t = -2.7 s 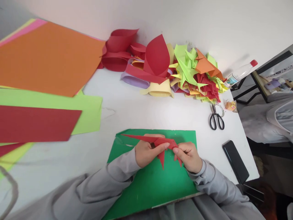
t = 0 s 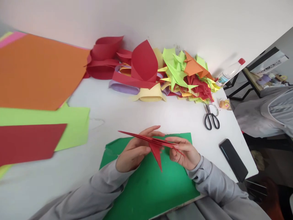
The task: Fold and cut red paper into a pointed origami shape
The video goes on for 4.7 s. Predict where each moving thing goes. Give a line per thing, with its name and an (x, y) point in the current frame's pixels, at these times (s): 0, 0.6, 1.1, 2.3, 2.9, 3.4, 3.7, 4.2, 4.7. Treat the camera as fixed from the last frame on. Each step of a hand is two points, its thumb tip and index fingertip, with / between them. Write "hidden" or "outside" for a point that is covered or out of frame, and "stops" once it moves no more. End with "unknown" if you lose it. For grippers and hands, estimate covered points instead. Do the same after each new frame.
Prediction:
red pointed origami figure: (154, 144) (155, 142) (156, 142) (156, 150) (155, 150) (156, 147) stops
left hand: (152, 147)/(159, 128) (152, 138)/(156, 136) (152, 137)/(156, 138) (154, 145)/(160, 145) (151, 149)/(156, 145) (158, 151)/(157, 148) (159, 153)/(158, 152) stops
right hand: (173, 146)/(166, 140) (179, 139)/(170, 140) (184, 140)/(172, 141) (194, 150)/(179, 159) (175, 154)/(175, 152) (174, 149)/(175, 148) (174, 148)/(178, 147) (174, 147)/(178, 145) (173, 150)/(175, 141)

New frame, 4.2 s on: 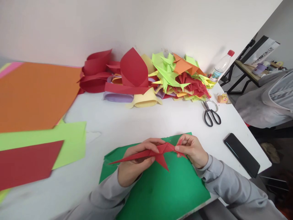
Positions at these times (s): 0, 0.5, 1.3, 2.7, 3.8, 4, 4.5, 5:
red pointed origami figure: (157, 152) (156, 152) (156, 150) (155, 146) (154, 143) (155, 144) (155, 147) (155, 148)
left hand: (158, 156)/(157, 155) (158, 155)/(158, 153) (156, 153)/(156, 148) (156, 152)/(157, 140) (158, 147)/(156, 148) (160, 149)/(157, 147) (161, 152)/(160, 148) (161, 152)/(160, 149)
right hand: (174, 149)/(179, 146) (173, 152)/(175, 142) (179, 140)/(173, 139) (182, 141)/(178, 128) (181, 156)/(170, 149) (179, 149)/(174, 148) (176, 147)/(174, 145) (175, 148)/(175, 147)

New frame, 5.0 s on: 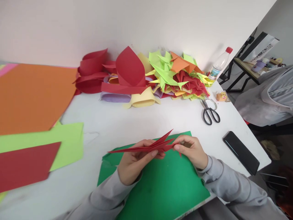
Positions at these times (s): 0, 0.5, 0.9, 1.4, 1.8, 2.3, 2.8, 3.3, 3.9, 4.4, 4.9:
red pointed origami figure: (153, 147) (154, 147) (155, 148) (153, 145) (153, 147) (155, 148) (154, 146) (150, 140) (152, 146) (160, 154) (164, 152)
left hand: (158, 152)/(158, 148) (158, 152)/(158, 148) (158, 152)/(159, 148) (157, 150)/(156, 147) (158, 151)/(158, 147) (160, 153)/(159, 150) (159, 151)/(158, 147) (154, 146)/(152, 144) (158, 151)/(158, 146) (162, 159)/(165, 151) (161, 157)/(162, 148)
right hand: (173, 147)/(173, 146) (173, 149)/(173, 146) (173, 148)/(174, 148) (173, 151)/(174, 148) (174, 148)/(175, 153) (174, 151)/(175, 156) (177, 146)/(172, 156) (176, 144)/(176, 148) (175, 146)/(175, 147) (170, 159)/(167, 155) (173, 153)/(171, 151)

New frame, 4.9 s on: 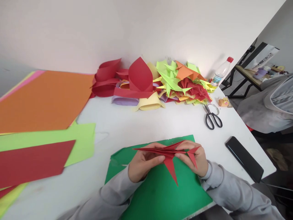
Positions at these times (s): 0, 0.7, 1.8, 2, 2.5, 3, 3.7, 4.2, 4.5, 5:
red pointed origami figure: (168, 153) (168, 163) (166, 151) (166, 151) (165, 150) (156, 140) (139, 134) (137, 141) (137, 140) (139, 138)
black-handled scissors: (211, 117) (211, 117) (211, 117) (211, 117) (211, 117) (210, 115) (194, 146) (190, 158) (188, 162) (187, 165)
left hand: (165, 157)/(166, 149) (168, 157)/(170, 157) (163, 152)/(166, 148) (165, 153)/(166, 150) (164, 150)/(167, 146) (155, 141)/(158, 139) (148, 143)/(147, 131) (150, 147)/(144, 143) (150, 147)/(146, 138) (152, 143)/(147, 137)
right hand: (176, 155)/(175, 153) (173, 160)/(174, 152) (180, 156)/(179, 151) (182, 152)/(180, 150) (183, 146)/(177, 144) (211, 120)/(212, 114) (193, 144)/(185, 142) (191, 162)/(175, 154) (193, 162)/(174, 159) (191, 161)/(174, 164)

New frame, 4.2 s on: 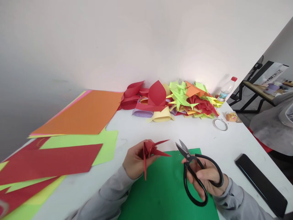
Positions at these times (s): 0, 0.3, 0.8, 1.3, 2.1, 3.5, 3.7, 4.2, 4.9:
red pointed origami figure: (149, 149) (150, 148) (152, 146) (152, 146) (153, 148) (152, 153) (152, 154) (152, 156) (152, 157)
black-handled scissors: (195, 168) (193, 171) (193, 174) (194, 175) (192, 174) (193, 172) (193, 174) (193, 177) (193, 177)
left hand: (160, 156)/(155, 151) (160, 155)/(157, 147) (162, 152)/(158, 146) (161, 154)/(158, 146) (162, 155)/(158, 147) (163, 156)/(160, 159) (162, 160)/(158, 165) (160, 165)/(157, 166) (162, 167)/(158, 166)
right hand: (196, 173)/(181, 164) (199, 173)/(181, 169) (197, 172)/(180, 174) (197, 175)/(181, 177) (197, 175)/(181, 175) (196, 170)/(181, 174) (196, 173)/(181, 176) (199, 177)/(182, 180) (198, 175)/(182, 180)

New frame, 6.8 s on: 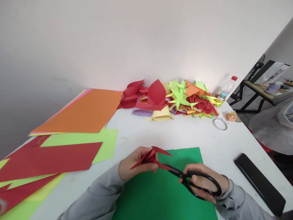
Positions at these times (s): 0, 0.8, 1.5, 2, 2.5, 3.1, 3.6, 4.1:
red pointed origami figure: (151, 158) (151, 159) (151, 160) (151, 160) (151, 159) (152, 150) (153, 145) (159, 145)
black-handled scissors: (191, 178) (191, 181) (191, 182) (190, 182) (190, 182) (200, 167) (199, 170) (195, 175)
left hand: (159, 167)/(156, 167) (160, 170)/(156, 173) (159, 171)/(157, 171) (160, 170)/(156, 172) (160, 170)/(156, 172) (160, 157)/(157, 156) (162, 153)/(159, 137) (163, 153)/(165, 146)
right hand: (192, 177)/(180, 184) (194, 171)/(179, 187) (192, 176)/(179, 187) (193, 179)/(179, 189) (191, 179)/(180, 189) (201, 161)/(187, 167) (207, 158)/(183, 172) (203, 158)/(177, 179)

